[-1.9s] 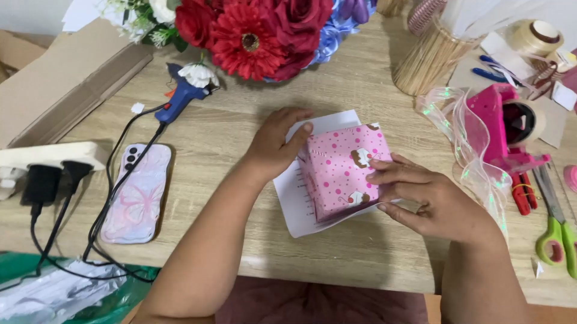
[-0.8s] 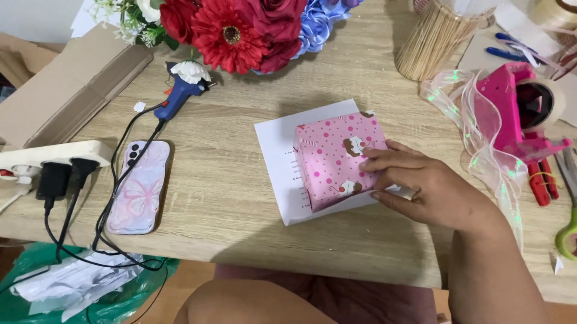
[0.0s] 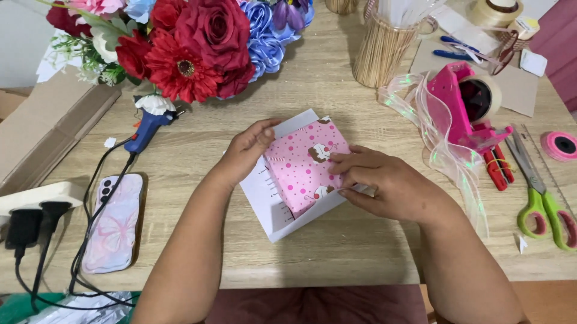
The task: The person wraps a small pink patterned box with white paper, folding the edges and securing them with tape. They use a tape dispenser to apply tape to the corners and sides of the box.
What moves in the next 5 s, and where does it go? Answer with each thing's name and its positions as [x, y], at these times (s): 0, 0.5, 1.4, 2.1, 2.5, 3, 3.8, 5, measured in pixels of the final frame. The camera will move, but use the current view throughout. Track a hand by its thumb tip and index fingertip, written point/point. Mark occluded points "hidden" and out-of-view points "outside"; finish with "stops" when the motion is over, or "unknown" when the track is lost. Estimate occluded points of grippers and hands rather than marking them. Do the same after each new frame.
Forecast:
pink patterned box: [308, 167] [307, 161] [312, 157] [324, 162] [339, 165] [345, 170] [345, 170] [337, 177]
white printed paper sheet: [284, 184] [282, 184] [297, 195] [324, 201] [320, 201] [311, 195] [321, 199] [323, 201]
left hand: [274, 130]/[282, 121] [283, 150]/[288, 143] [283, 147]/[278, 130] [280, 151]/[278, 140] [273, 154]/[263, 136] [263, 144]/[260, 124] [278, 156]/[281, 140] [295, 243]/[297, 151]
right hand: [338, 193]/[344, 189] [341, 177]/[339, 175] [350, 157]/[350, 142] [357, 191]/[362, 118] [365, 218]/[351, 142] [381, 187]/[369, 117] [386, 168]/[385, 145] [359, 151]/[357, 138]

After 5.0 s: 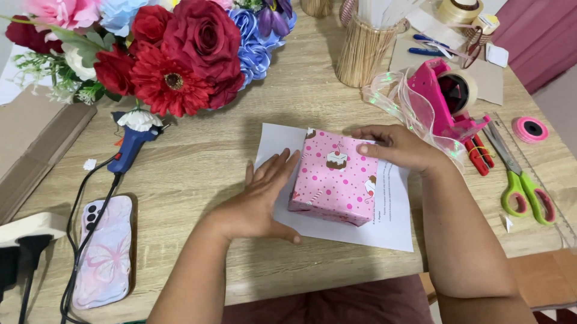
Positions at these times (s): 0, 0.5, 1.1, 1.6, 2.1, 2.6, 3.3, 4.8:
pink patterned box: [335, 176] [346, 171] [347, 146] [334, 149] [330, 143] [320, 142] [327, 157] [348, 121]
white printed paper sheet: [329, 202] [338, 203] [347, 178] [333, 184] [334, 186] [323, 189] [321, 192] [348, 171]
left hand: [306, 248]/[296, 155] [323, 209]/[318, 153] [289, 157]/[251, 145] [296, 173]/[263, 149] [291, 163]/[279, 150] [278, 156]/[265, 140] [273, 152]/[263, 137] [274, 150]/[266, 149]
right hand: [356, 150]/[351, 137] [356, 176]/[353, 128] [363, 138]/[382, 113] [355, 134]/[350, 143] [356, 143]/[360, 103] [351, 152]/[348, 108] [353, 195]/[331, 133] [362, 155]/[368, 98]

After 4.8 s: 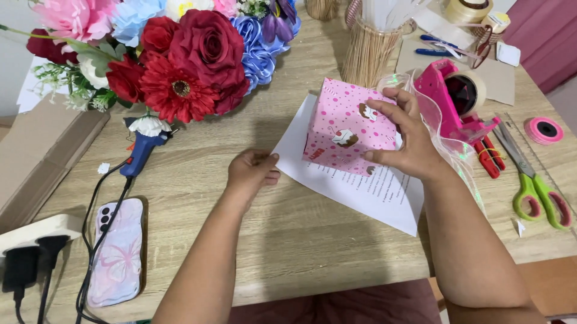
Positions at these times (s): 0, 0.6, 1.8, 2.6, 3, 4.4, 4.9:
pink patterned box: [351, 126] [331, 149] [339, 157] [323, 158] [311, 165] [283, 163] [275, 161]
white printed paper sheet: [352, 176] [334, 187] [337, 193] [323, 196] [315, 208] [277, 208] [273, 202]
left hand: [279, 155]/[271, 154] [277, 172]/[274, 166] [297, 198]/[308, 163] [285, 176]/[289, 148] [271, 169]/[276, 153] [287, 215]/[271, 148] [274, 203]/[269, 147]
right hand: [365, 159]/[371, 103] [344, 190]/[341, 128] [353, 198]/[343, 129] [327, 208]/[337, 135] [339, 200]/[329, 150] [317, 223]/[308, 206] [323, 215]/[308, 209]

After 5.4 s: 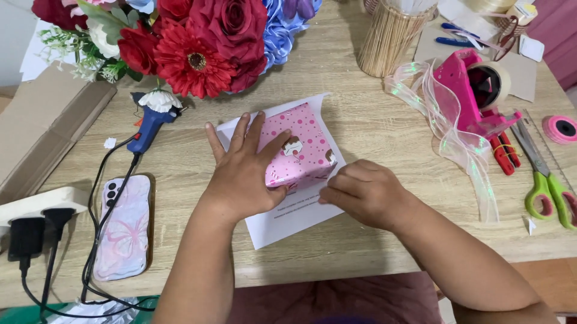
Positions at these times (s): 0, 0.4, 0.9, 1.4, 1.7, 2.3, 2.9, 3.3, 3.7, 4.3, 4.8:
pink patterned box: [293, 147] [293, 143] [296, 142] [304, 146] [305, 145] [309, 147] [307, 143] [306, 143] [306, 146] stops
white printed paper sheet: [284, 191] [287, 187] [285, 189] [287, 188] [293, 189] [300, 163] [299, 166] [303, 173] [296, 178] [298, 181] [296, 175]
left hand: [286, 191]/[288, 134] [296, 192]/[291, 132] [294, 185]/[291, 131] [313, 196]/[306, 138] [318, 205]/[308, 141] [302, 214]/[314, 152] [293, 194]/[285, 196] [290, 192]/[274, 192] [281, 194]/[281, 195] [256, 193]/[268, 197] [329, 208]/[329, 188]
right hand: [318, 195]/[324, 193] [315, 210]/[312, 201] [319, 201]/[293, 192] [318, 192]/[310, 186] [325, 192]/[315, 185] [336, 185]/[323, 181] [336, 171]/[333, 163] stops

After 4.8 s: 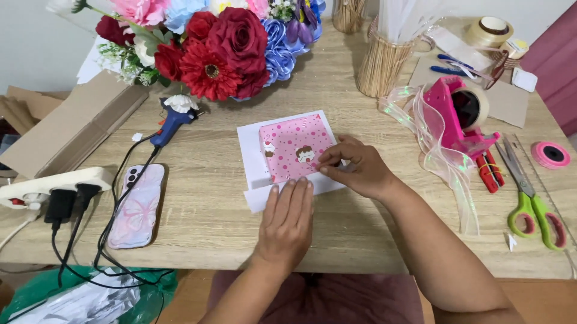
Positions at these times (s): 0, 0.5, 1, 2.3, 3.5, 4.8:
white printed paper sheet: [284, 171] [287, 175] [291, 168] [297, 165] [295, 160] [293, 160]
piece of clear tape: hidden hidden hidden hidden [490, 121] [474, 132]
left hand: [309, 201]/[311, 184] [304, 204]/[308, 181] [304, 207]/[300, 186] [291, 186]/[302, 183] [286, 190]/[302, 183] [285, 192]/[301, 182]
right hand: [320, 169]/[320, 162] [314, 107]/[308, 107] [313, 127]/[311, 117] [489, 128]/[485, 138] [497, 126]/[499, 128] [477, 136]/[474, 143]

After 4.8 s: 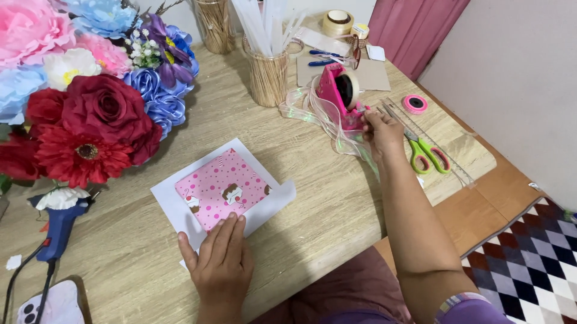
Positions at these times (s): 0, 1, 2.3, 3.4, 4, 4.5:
pink patterned box: [225, 189] [223, 193] [208, 196] [240, 196] [234, 193] [224, 203]
white printed paper sheet: [225, 202] [220, 208] [211, 213] [241, 210] [240, 203] [242, 212]
piece of clear tape: [362, 110] [358, 125] [234, 203] hidden hidden hidden
left hand: [231, 236]/[243, 220] [240, 235]/[244, 220] [243, 235]/[241, 216] [257, 238]/[242, 222] [297, 219]/[267, 202] [289, 208]/[276, 192]
right hand: [366, 112]/[367, 118] [363, 125]/[365, 125] [253, 202]/[215, 186] [242, 168]/[233, 156] [267, 177]/[264, 147] [269, 186]/[259, 171]

